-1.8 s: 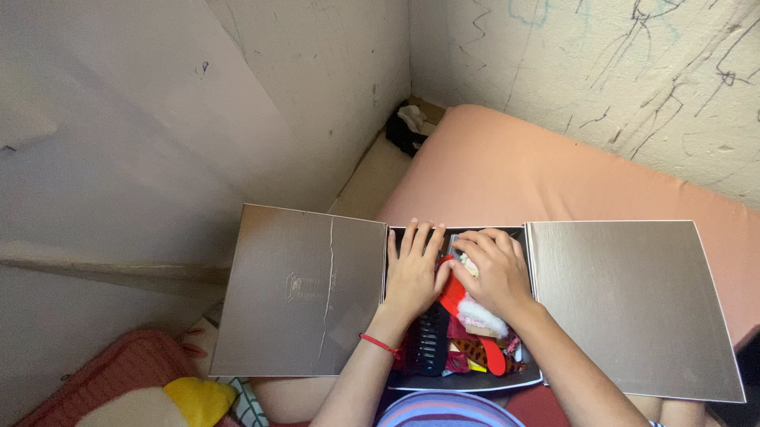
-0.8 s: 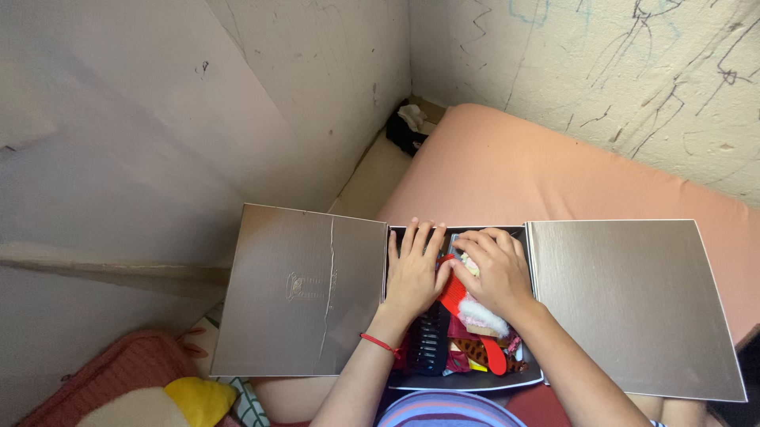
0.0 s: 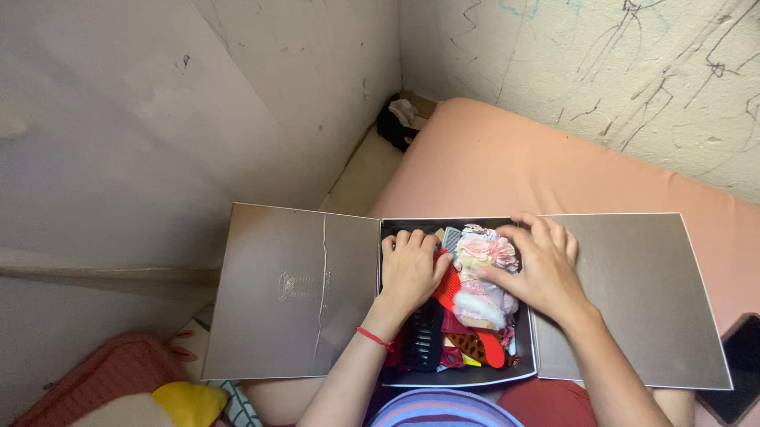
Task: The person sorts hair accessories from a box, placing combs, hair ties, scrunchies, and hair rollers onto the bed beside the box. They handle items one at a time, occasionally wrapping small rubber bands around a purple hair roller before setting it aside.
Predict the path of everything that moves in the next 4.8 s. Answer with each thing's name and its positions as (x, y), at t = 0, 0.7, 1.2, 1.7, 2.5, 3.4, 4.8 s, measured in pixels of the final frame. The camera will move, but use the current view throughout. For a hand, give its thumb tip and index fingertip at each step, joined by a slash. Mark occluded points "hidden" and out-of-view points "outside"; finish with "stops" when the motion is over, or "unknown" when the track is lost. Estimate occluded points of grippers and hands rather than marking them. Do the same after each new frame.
pastel scrunchie bundle: (484, 276) (498, 163) (503, 147) (508, 172) (517, 169) stops
card of purple hair ties: hidden (500, 219) (487, 209) (487, 209) (551, 239) (543, 268) (543, 268)
red comb: (458, 304) (458, 304) (470, 308) (469, 307) (472, 287) (460, 157) (449, 166)
gray tail comb: (450, 240) (450, 240) (450, 240) (450, 240) (450, 240) (450, 240) (462, 138)
left hand: (450, 256)/(436, 241) (466, 274)/(444, 257) (453, 274)/(445, 253) (449, 277)/(446, 257) (438, 238)/(442, 229) (421, 213)/(421, 207) (421, 224)/(423, 220)
right hand: (481, 277)/(501, 234) (504, 152)/(517, 142) (515, 137)/(528, 127) (521, 156)/(539, 135) (552, 246)/(539, 208) (453, 167)/(460, 150) (450, 175)/(450, 179)

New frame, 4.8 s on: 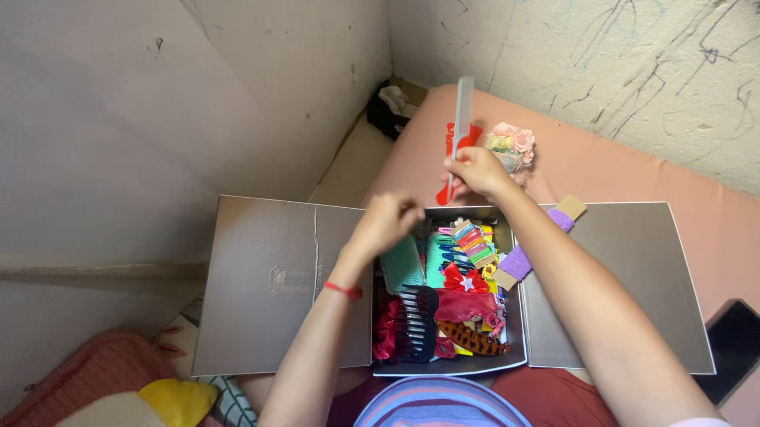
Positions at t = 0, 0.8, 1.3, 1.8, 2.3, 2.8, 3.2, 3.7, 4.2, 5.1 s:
gray tail comb: (461, 125) (456, 144) (456, 144) (456, 144) (436, 156) (441, 159) (433, 157) stops
black wide-tooth comb: (418, 323) (426, 204) (463, 159) (446, 180) (426, 185) stops
mint and white hairbrush: (401, 268) (401, 268) (401, 268) (412, 276) (411, 282) (412, 290) (418, 251) (465, 150) (451, 156) (463, 162)
left hand: (418, 212)/(420, 208) (407, 174)/(408, 174) (414, 205)/(412, 191) (414, 273)/(416, 229) (416, 279)/(406, 235) (426, 291)/(415, 228) (425, 240)/(419, 196) (432, 182)/(423, 166) (447, 236)/(442, 232) (426, 273)/(427, 234)
right hand: (447, 164)/(447, 168) (442, 205)/(431, 210) (464, 162)/(468, 167) (454, 181)/(473, 182) (450, 181)/(458, 165) (451, 197)/(449, 185) (444, 191)/(436, 180) (467, 142)/(461, 139) (442, 159)/(464, 145) (440, 262)/(434, 232)

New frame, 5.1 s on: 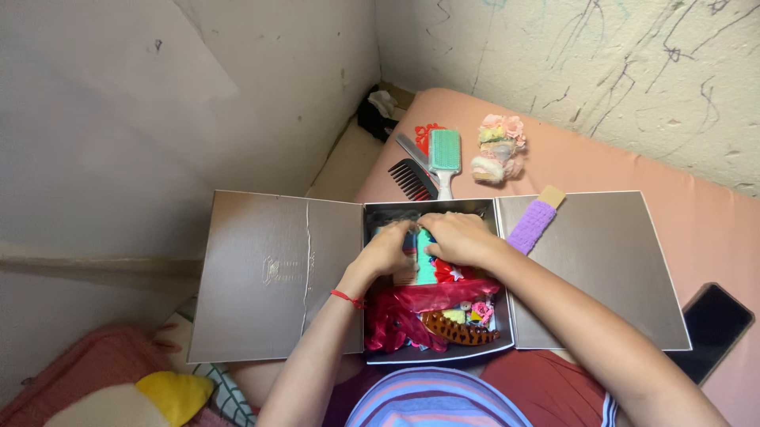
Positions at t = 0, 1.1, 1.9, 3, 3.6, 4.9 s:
card of mint green hair ties: (425, 259) (446, 268) (518, 228) (582, 247) (596, 259) (596, 278)
blue card of beige hair ties: (405, 266) (406, 255) (464, 230) (527, 245) (545, 234) (537, 240)
left hand: (414, 265)/(413, 227) (412, 245)/(409, 223) (461, 207)/(460, 196) (511, 239)/(515, 204) (529, 244)/(522, 189) (424, 284)/(417, 238)
right hand: (426, 251)/(420, 223) (463, 269)/(445, 238) (521, 195)/(509, 183) (542, 195)/(556, 169) (545, 200)/(548, 187) (459, 245)/(442, 245)

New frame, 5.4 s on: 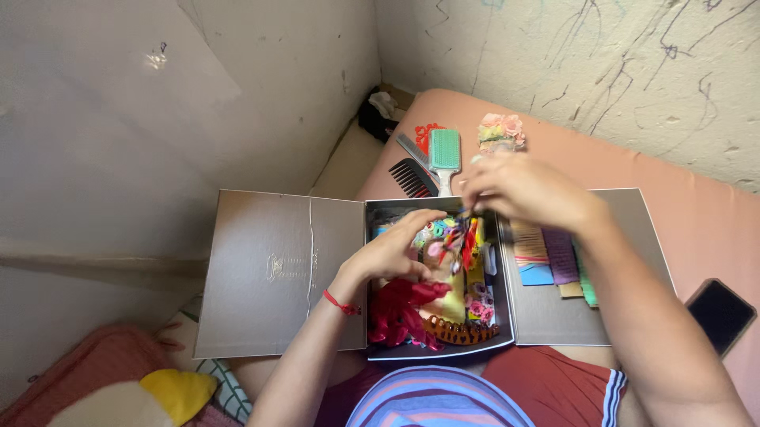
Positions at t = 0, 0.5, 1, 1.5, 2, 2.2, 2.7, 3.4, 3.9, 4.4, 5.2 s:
hair clip card with red bows: (460, 243) (469, 147) (486, 152) stops
card of pink hair ties: (412, 262) (412, 262) (412, 264) (412, 266) (413, 256) (422, 236) (556, 215) (560, 225) stops
dark red satin scrunchie with tails: (400, 311) (400, 311) (400, 311) (400, 311) (400, 311) (400, 311) (400, 311) (412, 309) (440, 207) (434, 212) (418, 220)
left hand: (426, 278)/(442, 216) (439, 157)/(439, 151) (413, 273)/(416, 249) (401, 253)/(405, 239) (414, 243)/(413, 231) (412, 207)/(410, 192) (521, 282)/(519, 252) (394, 312)/(399, 285) (430, 192)/(423, 176) (410, 203)/(406, 179) (404, 190)/(412, 179)
right hand: (481, 207)/(473, 201) (496, 159)/(488, 141) (493, 155)/(498, 144) (484, 171)/(482, 154) (429, 244)/(418, 232) (426, 239)/(418, 224) (561, 199)/(554, 181) (482, 238)/(478, 212) (429, 230)/(429, 185) (456, 210)/(457, 208) (447, 199)/(432, 202)

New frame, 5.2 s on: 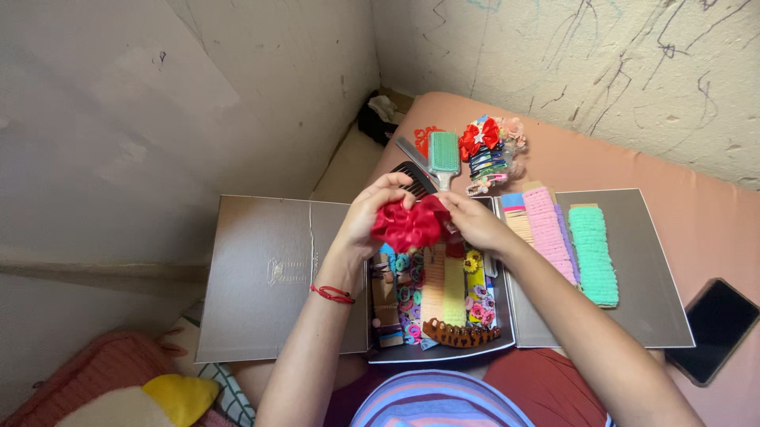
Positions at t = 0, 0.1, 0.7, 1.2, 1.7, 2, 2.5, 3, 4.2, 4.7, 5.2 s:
dark red satin scrunchie with tails: (411, 224) (411, 229) (414, 200) (414, 205) (424, 245) (426, 250) (427, 247) (416, 244) (455, 133) (455, 133) (444, 135)
green snap hair clip: hidden hidden hidden hidden (434, 229) (430, 220) (430, 219) (475, 190) (495, 193) (451, 229) (411, 261)
left hand: (399, 193)/(407, 183) (400, 190)/(407, 186) (388, 192)/(388, 182) (396, 184)/(396, 174) (424, 243)/(426, 221) (424, 228)/(425, 220) (424, 232)/(417, 212) (395, 219)/(389, 200) (421, 171)/(429, 156) (378, 199)/(379, 186) (397, 206)/(398, 197)
right hand: (443, 202)/(428, 205) (438, 199)/(419, 208) (448, 214)/(451, 183) (438, 225)/(445, 216) (458, 218)/(439, 223) (450, 223)/(442, 223) (459, 216)/(454, 212) (505, 189)/(503, 186) (519, 198)/(513, 189) (427, 219)/(420, 207) (443, 154)/(444, 136)

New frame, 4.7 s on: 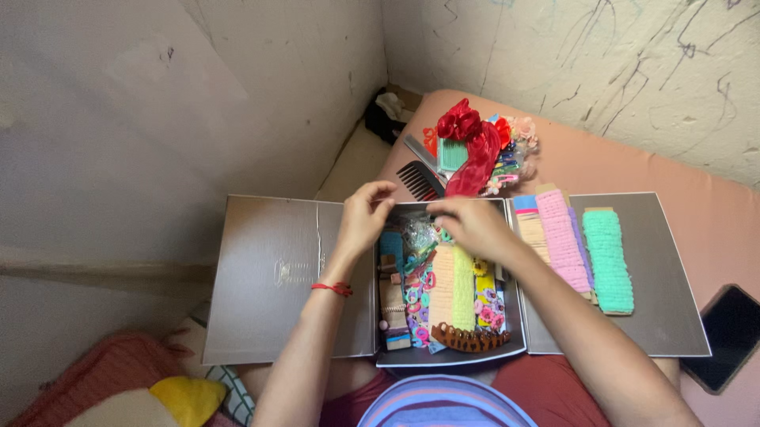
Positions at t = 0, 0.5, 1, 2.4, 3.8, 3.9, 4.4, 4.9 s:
dark red satin scrunchie with tails: (465, 133) (459, 135) (623, 89) (573, 149) stops
green snap hair clip: (464, 232) (422, 263) (422, 263) (422, 263) (422, 263) (422, 263) hidden hidden
card of peach hair ties: (442, 288) (442, 288) (442, 288) (466, 292) (560, 254) stops
card of yellow hair ties: (463, 289) (463, 289) (463, 289) (488, 298) (654, 259) (664, 259) (686, 239) (686, 239)
left hand: (391, 200)/(392, 187) (410, 207)/(411, 198) (408, 206)/(411, 198) (463, 284)/(450, 233) (542, 252)/(519, 209) (553, 255)/(527, 211) (418, 240)/(419, 237) (408, 239)/(409, 228)
right hand: (440, 222)/(433, 209) (457, 154)/(458, 136) (633, 108)/(635, 92) (462, 276)/(453, 248) (574, 203)/(573, 183) (577, 205)/(577, 183) (549, 216)/(550, 184) (440, 269)/(433, 240)

